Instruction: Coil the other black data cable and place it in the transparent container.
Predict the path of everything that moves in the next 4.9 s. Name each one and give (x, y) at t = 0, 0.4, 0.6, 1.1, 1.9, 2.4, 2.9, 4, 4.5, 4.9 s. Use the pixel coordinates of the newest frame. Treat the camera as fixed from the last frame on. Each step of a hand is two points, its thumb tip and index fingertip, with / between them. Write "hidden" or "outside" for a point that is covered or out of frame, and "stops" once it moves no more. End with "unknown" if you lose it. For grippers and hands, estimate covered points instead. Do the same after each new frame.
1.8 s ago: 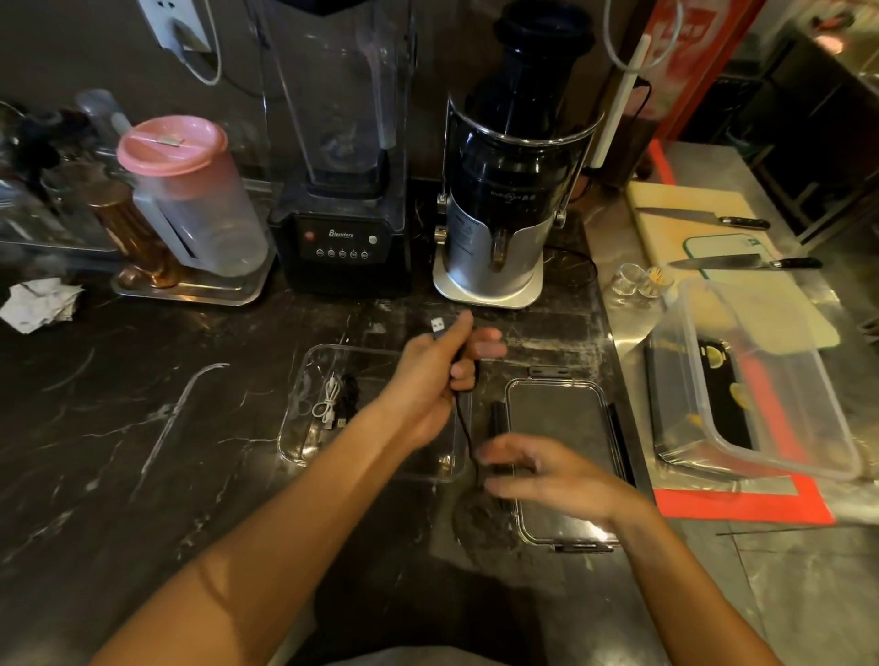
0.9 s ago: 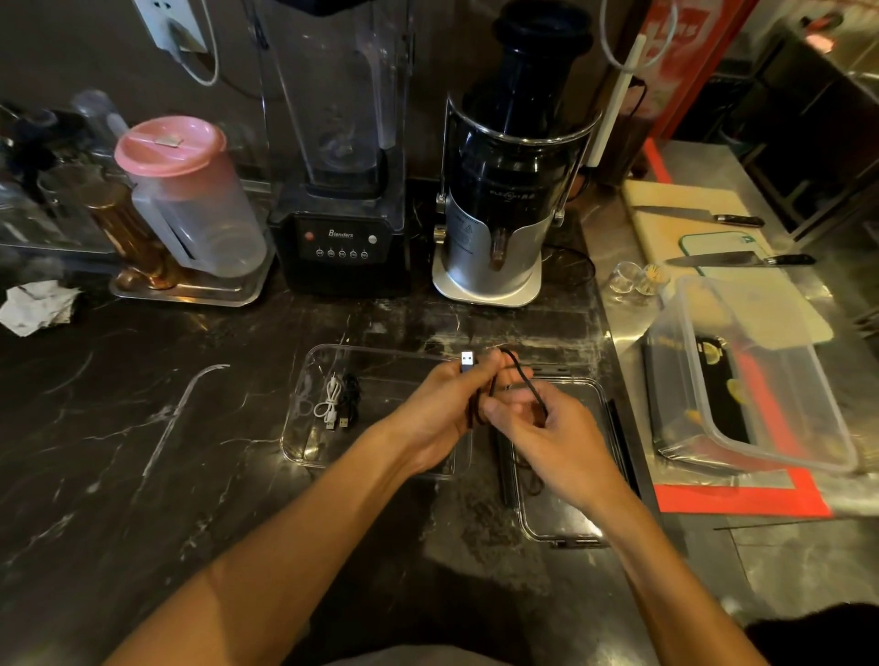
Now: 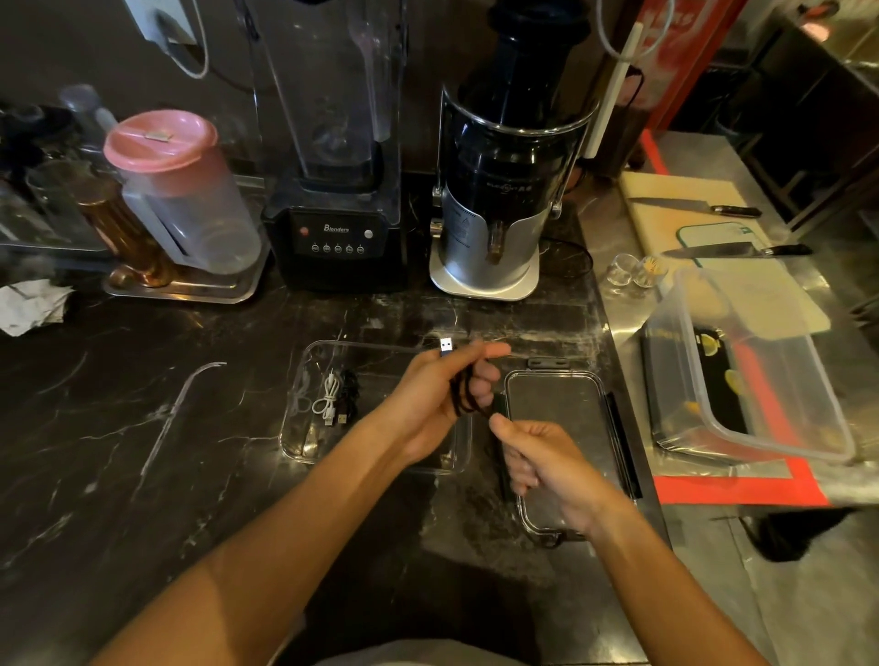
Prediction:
black USB data cable: (466, 390) (447, 433) (455, 405) (424, 385) (396, 356) (418, 357) (431, 366) (449, 401) (454, 379) (458, 381)
left hand: (481, 345)/(506, 350) (480, 407)/(489, 433) (469, 404)/(474, 422) (424, 344)/(452, 348) (378, 321)/(402, 316) (402, 321)/(425, 320) (428, 326)/(451, 324) (457, 360)/(478, 387) (436, 342)/(435, 366) (457, 349)/(443, 377)
right hand: (489, 421)/(521, 457) (479, 405)/(493, 425) (469, 390)/(473, 415) (436, 442)/(429, 465) (485, 417)/(471, 423) (487, 466)/(467, 464) (434, 405)/(418, 417) (467, 377)/(456, 406) (453, 418)/(453, 418) (467, 394)/(456, 398)

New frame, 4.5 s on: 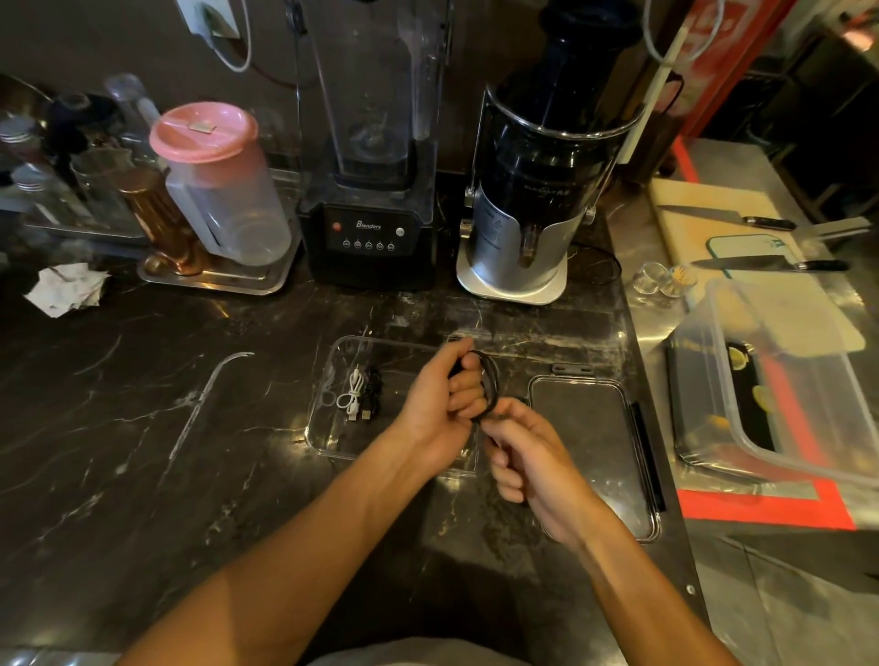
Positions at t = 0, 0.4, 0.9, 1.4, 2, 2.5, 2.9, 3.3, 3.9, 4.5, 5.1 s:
black USB data cable: (488, 382) (492, 384) (485, 403) (490, 391) (484, 380) (489, 383) (464, 384) (467, 390) (470, 379) (468, 402) (461, 439)
left hand: (470, 344)/(471, 367) (492, 351)/(479, 379) (515, 366)/(494, 390) (506, 365)/(475, 397) (511, 350)/(485, 387) (509, 353)/(484, 397) (466, 336)/(485, 357) (460, 340)/(491, 369) (443, 336)/(479, 371) (470, 373)/(466, 391) (462, 453)/(466, 459)
right hand: (484, 421)/(484, 420) (500, 397)/(488, 401) (490, 414)/(491, 409) (493, 406)/(486, 389) (485, 404)/(479, 386) (488, 403)/(480, 400) (474, 387)/(458, 394) (476, 391)/(457, 390) (474, 388)/(461, 399) (484, 408)/(478, 415) (477, 433)/(484, 456)

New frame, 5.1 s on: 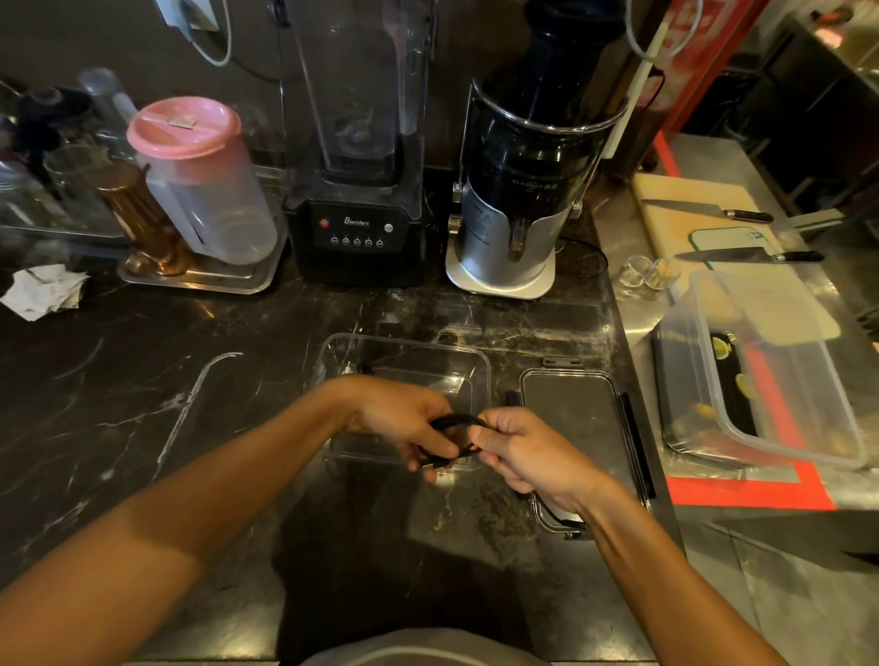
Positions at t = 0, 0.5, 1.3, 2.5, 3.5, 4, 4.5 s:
black USB data cable: (456, 433) (469, 430) (475, 411) (476, 417) (489, 408) (515, 398) (496, 380)
left hand: (457, 447)/(461, 453) (477, 454)/(461, 455) (470, 407)/(473, 420) (482, 395)/(469, 423) (485, 397)/(479, 423) (504, 381)/(499, 412) (484, 363)/(496, 383)
right hand: (471, 427)/(479, 449) (478, 432)/(467, 447) (488, 411)/(489, 422) (491, 409)/(480, 423) (495, 404)/(523, 426) (516, 358)/(521, 371) (494, 380)/(493, 389)

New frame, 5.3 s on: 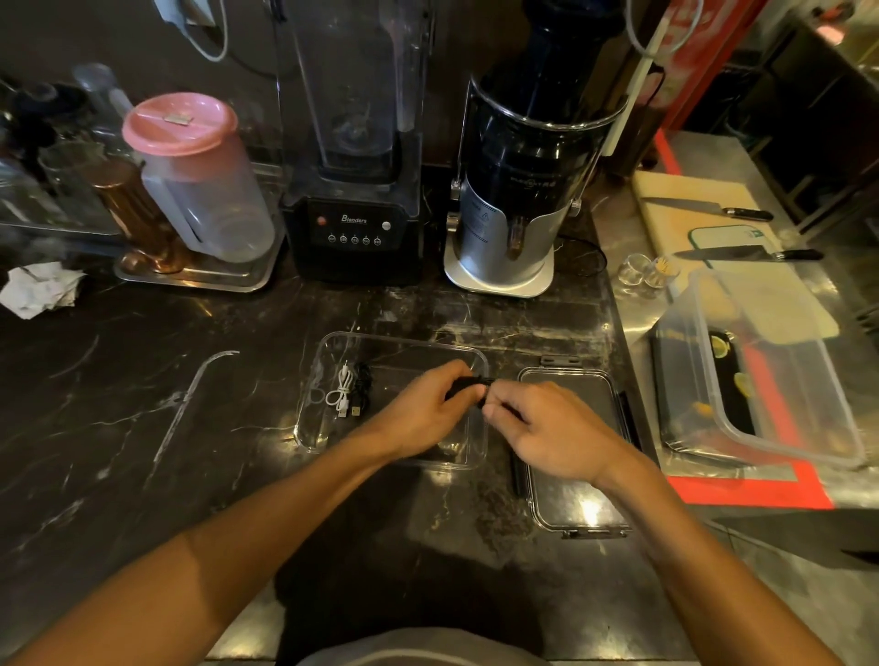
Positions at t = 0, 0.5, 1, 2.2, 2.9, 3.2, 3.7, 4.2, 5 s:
black USB data cable: (475, 389) (497, 406) (516, 395) (495, 417) (496, 416) (503, 397) (502, 384) (516, 382) (513, 369)
left hand: (482, 390)/(479, 400) (490, 408)/(498, 413) (505, 404)/(512, 405) (491, 428)/(492, 431) (488, 415)/(491, 420) (497, 396)/(505, 395) (498, 386)/(505, 384) (519, 389)/(533, 370) (514, 383)/(526, 361)
right hand: (486, 406)/(502, 426) (488, 394)/(488, 399) (516, 400)/(514, 395) (508, 413)/(491, 413) (506, 400)/(498, 409) (522, 384)/(515, 397) (516, 396)/(512, 388) (544, 379)/(547, 358) (539, 369)/(540, 358)

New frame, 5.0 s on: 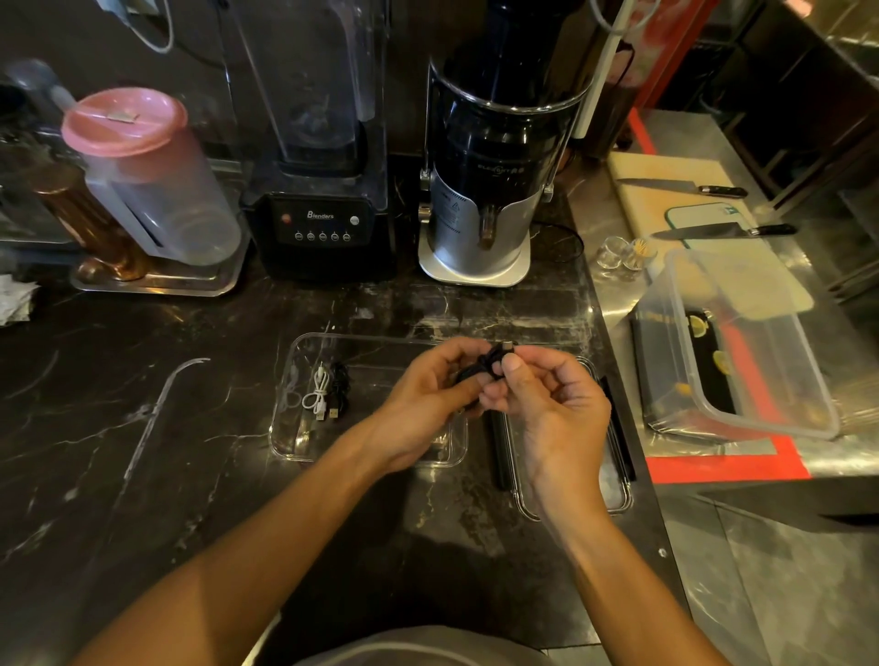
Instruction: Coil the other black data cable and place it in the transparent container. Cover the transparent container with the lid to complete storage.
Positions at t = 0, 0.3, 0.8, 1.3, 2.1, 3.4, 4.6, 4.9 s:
black USB data cable: (485, 365) (487, 358) (487, 363) (485, 385) (476, 383) (359, 387) (418, 396) (418, 396)
shallow transparent container: (369, 398) (369, 398) (369, 398) (369, 398) (369, 398) (369, 398) (409, 402) (427, 405)
left hand: (487, 380)/(498, 356) (488, 378)/(496, 347) (486, 377)/(496, 350) (485, 393)/(491, 374) (470, 394)/(476, 379) (348, 393)/(356, 398) (330, 388)/(331, 369) (349, 386)/(346, 370)
right hand: (510, 364)/(510, 353) (504, 364)/(506, 361) (503, 357)/(512, 358) (491, 352)/(479, 378) (491, 367)/(480, 362) (368, 390)/(373, 384) (593, 447)/(617, 442) (608, 462)/(628, 468)

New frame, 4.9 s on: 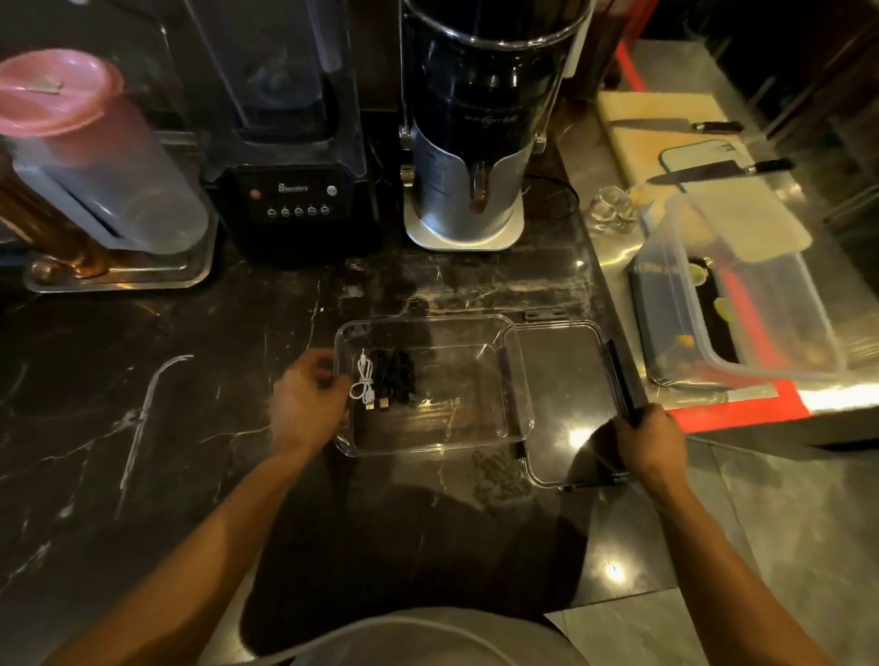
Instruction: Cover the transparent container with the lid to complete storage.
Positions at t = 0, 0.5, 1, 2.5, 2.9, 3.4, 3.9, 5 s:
clear lid with black latches: (571, 402) (610, 342) (452, 339) (454, 381) stops
shallow transparent container: (431, 386) (455, 386) (446, 388) (452, 387) stops
left hand: (346, 373)/(341, 356) (367, 363)/(363, 355) (373, 277)/(413, 292) (368, 364)/(362, 370) (366, 355)/(375, 366) (362, 352)/(374, 360) (362, 364)/(367, 380) (440, 309)/(428, 322)
right hand: (617, 422)/(637, 426) (664, 333)/(662, 321) (544, 376)/(512, 345) (541, 348)/(538, 347) (550, 342)/(527, 343) (554, 352)/(517, 360) (554, 371)/(541, 377) (493, 459)/(493, 468)

